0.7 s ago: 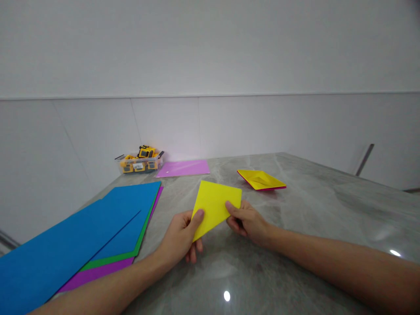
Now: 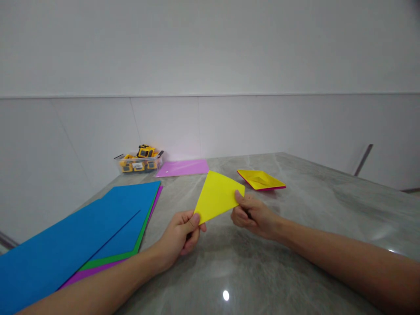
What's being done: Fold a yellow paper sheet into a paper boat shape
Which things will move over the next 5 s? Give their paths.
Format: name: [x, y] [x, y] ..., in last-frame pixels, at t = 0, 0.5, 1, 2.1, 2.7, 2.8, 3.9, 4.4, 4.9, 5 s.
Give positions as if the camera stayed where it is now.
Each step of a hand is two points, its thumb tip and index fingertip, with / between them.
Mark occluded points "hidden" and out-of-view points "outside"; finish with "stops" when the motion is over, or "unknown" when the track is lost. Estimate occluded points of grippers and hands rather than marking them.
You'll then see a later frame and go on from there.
folded yellow paper sheet: [217, 194] [211, 214] [218, 215] [247, 206] [253, 210] [254, 208] [236, 207] [229, 208] [217, 200] [213, 196]
left hand: [203, 214]/[204, 231] [215, 232]/[216, 242] [220, 235]/[218, 257] [221, 235]/[210, 271] [222, 238]/[217, 268] [223, 239]/[215, 269] [224, 248]/[215, 273] [216, 244]/[204, 267] [207, 233]/[198, 253] [204, 229]/[196, 249]
right hand: [236, 191]/[248, 219] [222, 216]/[235, 240] [218, 228]/[233, 251] [219, 228]/[237, 263] [220, 234]/[238, 266] [219, 237]/[238, 269] [223, 235]/[239, 265] [235, 216]/[250, 244] [242, 191]/[254, 219] [246, 184]/[255, 211]

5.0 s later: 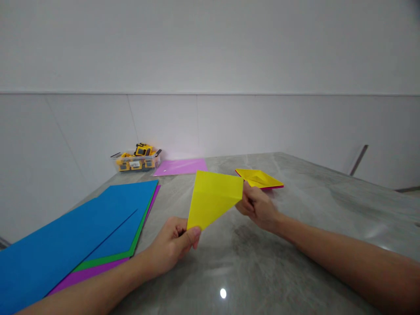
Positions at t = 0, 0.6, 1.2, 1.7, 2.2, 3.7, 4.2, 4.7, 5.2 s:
folded yellow paper sheet: [211, 195] [224, 200] [255, 243] [211, 223] [210, 200] [214, 256] [219, 279] [218, 280] [213, 274]
left hand: [202, 228]/[194, 249] [207, 223]/[199, 251] [210, 224]/[209, 242] [216, 249]/[215, 213] [205, 220]/[210, 224] [197, 230]/[206, 217] [214, 258]/[221, 244] [217, 249]/[218, 247] [212, 228]/[210, 233]
right hand: [245, 183]/[253, 210] [219, 229]/[223, 239] unknown

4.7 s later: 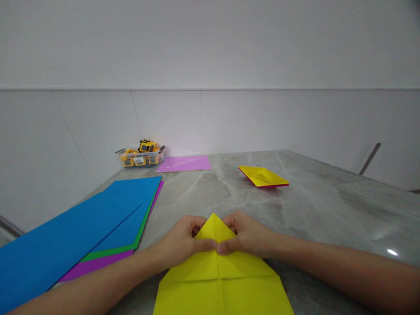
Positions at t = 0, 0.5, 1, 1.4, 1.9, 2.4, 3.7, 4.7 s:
folded yellow paper sheet: [220, 276] [214, 270] [216, 267] [215, 270] [215, 272] [220, 244] [205, 223] [202, 239]
left hand: [219, 246]/[220, 244] [214, 225]/[212, 230] [218, 255]/[222, 245] [214, 246]/[222, 243] [217, 254]/[220, 252] [190, 199]/[210, 212] [205, 210]/[209, 208] [211, 224]/[214, 221]
right hand: [219, 258]/[216, 252] [216, 261]/[217, 254] [216, 253]/[217, 249] [223, 258]/[213, 252] [216, 258]/[216, 255] [225, 199]/[231, 213] [224, 216]/[218, 219] [218, 234]/[215, 236]

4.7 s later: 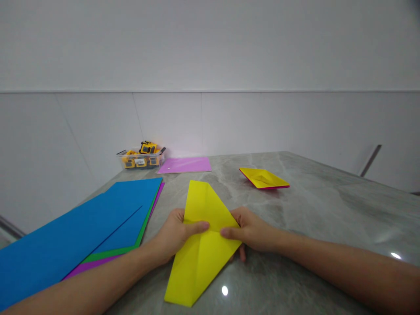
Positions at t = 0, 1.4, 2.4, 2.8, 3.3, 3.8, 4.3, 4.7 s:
folded yellow paper sheet: [203, 241] [208, 249] [214, 225] [213, 223] [211, 223] [212, 226] stops
left hand: [213, 226]/[215, 223] [214, 239]/[223, 226] [213, 246]/[218, 229] [214, 246]/[219, 232] [205, 241]/[214, 230] [204, 233]/[209, 234] [206, 242]/[215, 243] unknown
right hand: [220, 236]/[216, 238] [220, 234]/[209, 226] [221, 251]/[214, 229] [220, 244]/[216, 234] [223, 238]/[219, 237] [226, 235]/[217, 234] [229, 241]/[224, 242] [229, 239]/[227, 240]

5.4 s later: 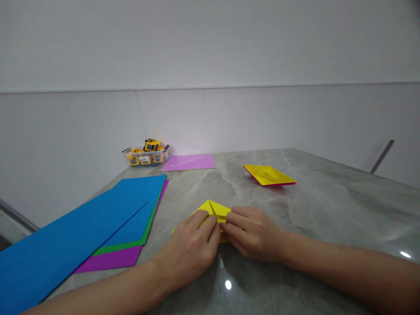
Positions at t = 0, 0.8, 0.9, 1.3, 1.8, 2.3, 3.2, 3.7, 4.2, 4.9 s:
folded yellow paper sheet: [216, 217] [213, 221] [212, 221] [212, 226] [221, 257] [217, 235] [239, 243] [240, 248] [223, 249] [221, 251]
left hand: [218, 235]/[217, 234] [211, 238]/[214, 240] [209, 238]/[214, 237] [194, 237]/[203, 241] [209, 254]/[188, 245] [209, 212]/[208, 226] [215, 249]/[235, 239] [220, 252]/[238, 239] [211, 232]/[219, 206] [207, 229]/[205, 228]
right hand: [226, 229]/[230, 236] [230, 237]/[217, 235] [229, 236]/[216, 237] [234, 234]/[219, 234] [237, 243]/[240, 245] [238, 213]/[232, 219] [234, 207]/[224, 198] [227, 213]/[214, 206] unknown

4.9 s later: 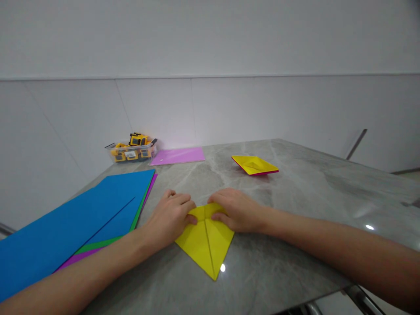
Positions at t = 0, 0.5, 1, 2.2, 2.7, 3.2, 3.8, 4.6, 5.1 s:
folded yellow paper sheet: [207, 236] [207, 231] [205, 227] [206, 223] [206, 221] [205, 221] [206, 227] [205, 223] [207, 232]
left hand: [194, 217]/[192, 217] [196, 215]/[192, 214] [191, 217]/[190, 215] [204, 248]/[202, 211] [204, 248]/[202, 213] [203, 239]/[202, 213] [192, 219]/[199, 217] [196, 230]/[199, 214] [197, 214]/[196, 217]
right hand: [214, 216]/[210, 208] [212, 209]/[212, 209] [213, 206]/[211, 210] [213, 207]/[211, 207] [212, 210]/[205, 208] [212, 212]/[204, 209] [211, 215]/[201, 215] [218, 226]/[204, 212] [208, 215]/[208, 217]

